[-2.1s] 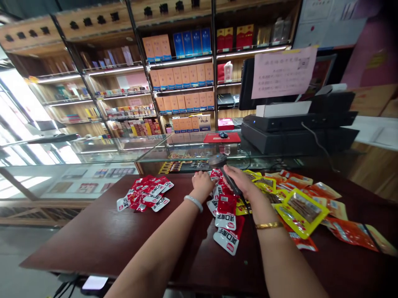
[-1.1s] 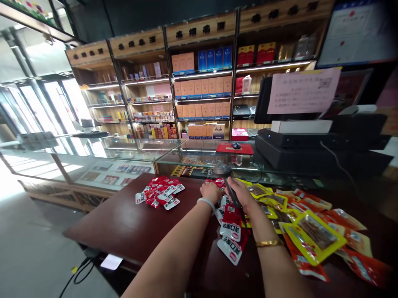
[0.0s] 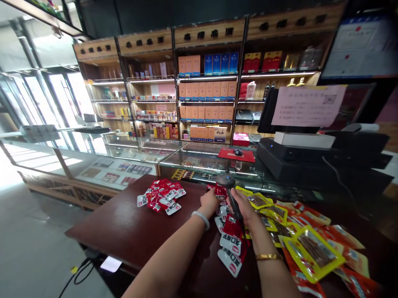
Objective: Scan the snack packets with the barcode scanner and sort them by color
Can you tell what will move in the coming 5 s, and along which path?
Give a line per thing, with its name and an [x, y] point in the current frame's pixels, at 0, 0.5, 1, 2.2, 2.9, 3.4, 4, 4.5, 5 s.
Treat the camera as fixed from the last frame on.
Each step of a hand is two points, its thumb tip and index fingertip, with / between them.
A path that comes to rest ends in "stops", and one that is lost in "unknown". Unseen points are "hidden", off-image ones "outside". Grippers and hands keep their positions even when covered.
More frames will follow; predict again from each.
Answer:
gray handheld barcode scanner: [229, 190] [190, 208] hidden [225, 234] [176, 229] [246, 252] [224, 255] [179, 230] [213, 230]
red and white snack packet: [216, 195] [184, 197] [148, 199] hidden hidden hidden hidden hidden hidden
red and white snack packet: [231, 235] [231, 235] [231, 235] [205, 216] [150, 212] [149, 221] stops
red and white snack packet: [233, 257] [233, 257] [233, 257] [233, 257] [233, 257] [227, 238] [200, 225] [159, 207] [158, 208]
right hand: [232, 187]/[231, 197] [191, 209]/[192, 215] unknown

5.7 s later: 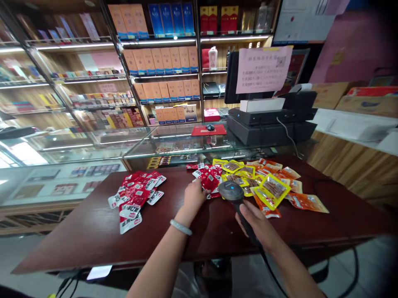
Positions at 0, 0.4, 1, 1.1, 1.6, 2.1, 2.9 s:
gray handheld barcode scanner: [236, 200] [205, 201] [152, 202] [153, 202] [218, 190] [236, 191] [176, 186]
red and white snack packet: [208, 182] [189, 187] [138, 212] stops
red and white snack packet: hidden hidden hidden hidden hidden [210, 175] [168, 180]
left hand: [208, 191]/[202, 185] [188, 195]/[184, 192] [136, 198]/[126, 191] [137, 198]/[127, 190] [203, 181]/[199, 175] [216, 180]/[205, 171] [171, 185]/[167, 184]
right hand: [239, 204]/[236, 211] [206, 203]/[208, 211] [151, 202]/[158, 210] [155, 203]/[162, 210] [219, 189]/[220, 197] [237, 191]/[236, 198] [177, 186]/[180, 194]

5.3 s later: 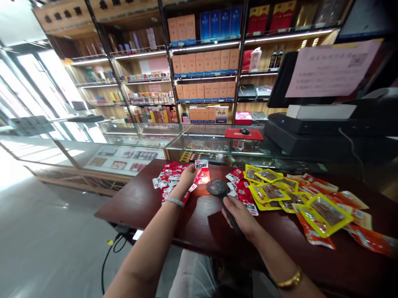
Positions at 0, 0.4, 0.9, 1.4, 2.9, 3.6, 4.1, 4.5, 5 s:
gray handheld barcode scanner: [222, 196] [201, 193] [218, 189] [255, 193] [203, 188] [252, 204] [258, 210] [217, 211] [184, 209]
red and white snack packet: [201, 171] [174, 171] hidden hidden hidden hidden hidden hidden hidden
red and white snack packet: hidden hidden hidden [235, 171] [151, 184] [152, 189] stops
red and white snack packet: hidden hidden hidden hidden hidden [235, 202] [221, 198] [190, 195] [134, 196]
left hand: [201, 170]/[200, 169] [176, 170]/[172, 175] [193, 167]/[190, 164] [237, 179]/[231, 171] [148, 185]/[143, 186] [236, 203]/[227, 196] [210, 192]/[206, 194] [177, 194]/[173, 198] [143, 205]/[140, 207]
right hand: [224, 196]/[223, 205] [202, 194]/[203, 201] [220, 190]/[219, 198] [257, 193]/[254, 201] [206, 185]/[206, 194] [256, 204]/[253, 214] [263, 213]/[260, 227] [220, 212]/[220, 225] [185, 209]/[188, 219]

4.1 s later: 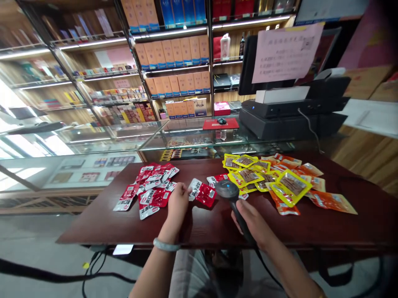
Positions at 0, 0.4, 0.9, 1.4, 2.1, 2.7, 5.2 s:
gray handheld barcode scanner: [233, 199] [193, 208] [158, 214] [196, 205] [238, 199] [178, 204] [181, 210]
red and white snack packet: [202, 193] [170, 196] [105, 211] [99, 212] stops
red and white snack packet: [217, 180] [217, 180] [217, 180] [217, 180] [215, 183] [158, 200] hidden
red and white snack packet: hidden [240, 194] [240, 194] [240, 194] [240, 194] [240, 194] [129, 199]
left hand: [189, 189]/[186, 192] [153, 198]/[149, 204] [115, 219]/[112, 221] [153, 199]/[153, 198] [211, 190]/[206, 182] [159, 205]/[150, 202] [126, 201]/[117, 201]
right hand: [237, 200]/[236, 213] [196, 209]/[199, 221] [158, 214]/[165, 224] [199, 206]/[201, 216] [242, 200]/[240, 212] [180, 205]/[184, 215] [182, 212]/[188, 221]

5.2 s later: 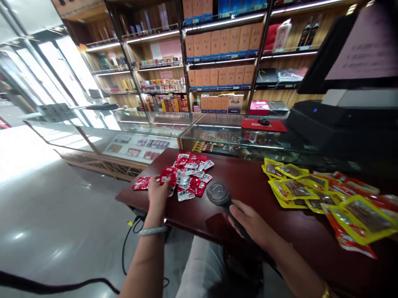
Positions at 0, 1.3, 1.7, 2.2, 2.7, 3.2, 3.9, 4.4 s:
gray handheld barcode scanner: [225, 203] [346, 215] [345, 213] [280, 171] [279, 166] [307, 162] [288, 168] [272, 177]
yellow snack packet: [292, 171] [314, 167] [325, 169] [278, 164] [244, 160] [234, 160] stops
yellow snack packet: hidden hidden hidden [293, 165] [293, 165] [297, 165] [261, 155] [248, 159]
left hand: [167, 179]/[159, 177] [294, 170]/[277, 163] [292, 172]/[286, 161] unknown
right hand: [229, 205]/[228, 215] [362, 220]/[334, 222] [360, 217]/[337, 223] [291, 170]/[281, 181] [288, 163]/[275, 172] [317, 157]/[301, 166] [294, 168]/[287, 178] [280, 179]/[272, 185]

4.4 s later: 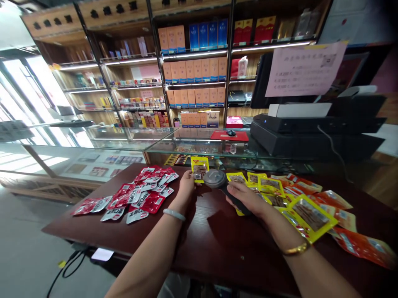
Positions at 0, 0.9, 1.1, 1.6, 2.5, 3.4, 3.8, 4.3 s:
gray handheld barcode scanner: [222, 185] [243, 173] [245, 173] [239, 174] [242, 175] [249, 170] [228, 180] [231, 178]
yellow snack packet: hidden [238, 194] [240, 190] [223, 185] [192, 177] [191, 182] stops
yellow snack packet: hidden hidden hidden [237, 181] [237, 181] [217, 183] [208, 183] [187, 178]
left hand: [196, 172]/[196, 171] [236, 197]/[228, 190] [243, 203]/[232, 185] unknown
right hand: [226, 186]/[225, 194] [248, 170]/[246, 179] [249, 168]/[247, 178] [244, 173]/[244, 183] [245, 172]/[244, 182] [254, 166]/[249, 176] [232, 181]/[234, 190] [235, 180]/[234, 187]

